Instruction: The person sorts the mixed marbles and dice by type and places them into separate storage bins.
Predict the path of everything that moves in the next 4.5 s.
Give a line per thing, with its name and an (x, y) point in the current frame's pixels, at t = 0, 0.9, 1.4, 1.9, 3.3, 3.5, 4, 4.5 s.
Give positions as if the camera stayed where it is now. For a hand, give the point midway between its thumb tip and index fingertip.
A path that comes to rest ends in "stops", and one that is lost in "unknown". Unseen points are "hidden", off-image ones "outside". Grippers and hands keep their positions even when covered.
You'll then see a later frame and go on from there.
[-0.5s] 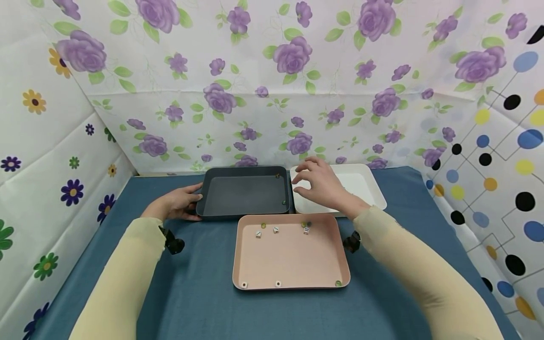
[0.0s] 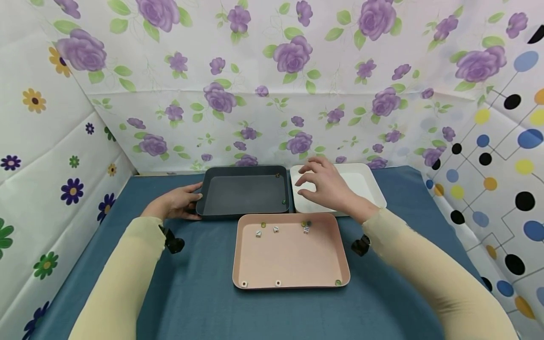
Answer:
right hand: (295, 189) (305, 203) (307, 210) (313, 218) (323, 247) (323, 251) (325, 261) (331, 275)

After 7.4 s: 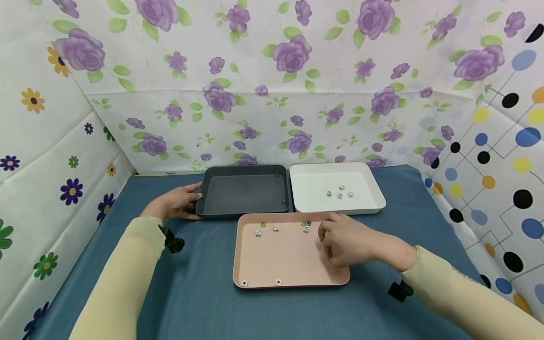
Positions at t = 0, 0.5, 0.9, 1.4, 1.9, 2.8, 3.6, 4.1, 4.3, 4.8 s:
green glass marble: hidden (324, 233) (319, 219) (314, 199) (307, 188) (289, 169) (280, 178) (281, 188) stops
right hand: (327, 257) (321, 230) (317, 217) (311, 198) (305, 188) (288, 169) (280, 179) (281, 180) (283, 179) (288, 179)

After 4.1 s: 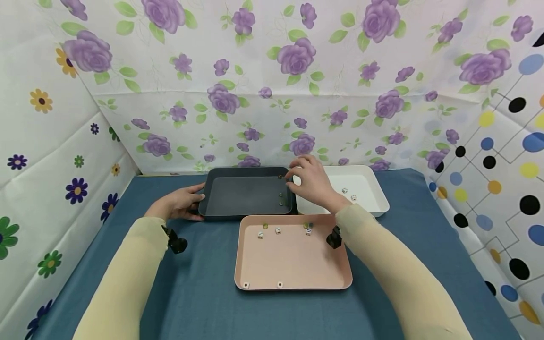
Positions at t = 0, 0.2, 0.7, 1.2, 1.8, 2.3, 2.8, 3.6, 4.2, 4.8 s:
right hand: (284, 182) (286, 181) (291, 181) (293, 182) (287, 200) (282, 222) (281, 248) (278, 271) (277, 279) (277, 280)

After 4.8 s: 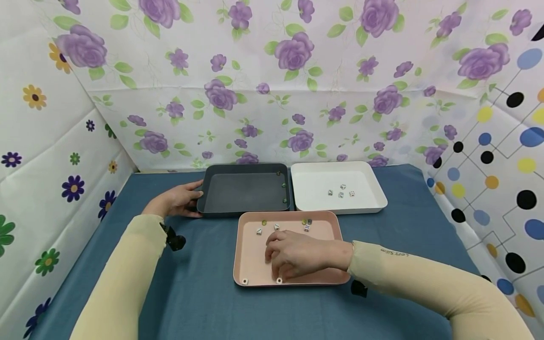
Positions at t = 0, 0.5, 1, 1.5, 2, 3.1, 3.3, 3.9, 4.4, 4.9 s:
small white die: (279, 280) (278, 277) (279, 262) (279, 240) (283, 212) (313, 170) (319, 169) (330, 182) (334, 195) (336, 201)
right hand: (275, 276) (276, 271) (278, 258) (278, 237) (283, 211) (312, 172) (318, 170) (328, 184) (331, 193) (332, 191)

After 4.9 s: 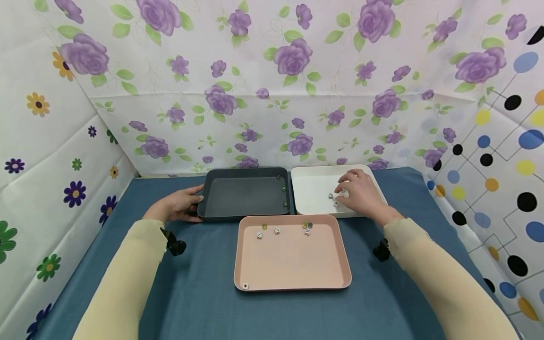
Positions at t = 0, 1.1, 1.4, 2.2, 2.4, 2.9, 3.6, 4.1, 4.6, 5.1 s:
right hand: (332, 195) (333, 183) (332, 181) (324, 184) (319, 185) (301, 192) (278, 208) (264, 228) (254, 243) (248, 260)

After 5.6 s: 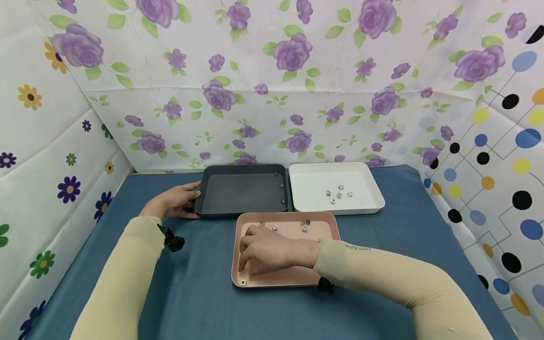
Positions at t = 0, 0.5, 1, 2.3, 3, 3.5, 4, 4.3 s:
small white die: (242, 282) (242, 282) (245, 282) (259, 256) (266, 230) (270, 211) (278, 192) (287, 181)
right hand: (243, 270) (243, 275) (243, 278) (257, 253) (265, 228) (269, 209) (278, 191) (287, 180)

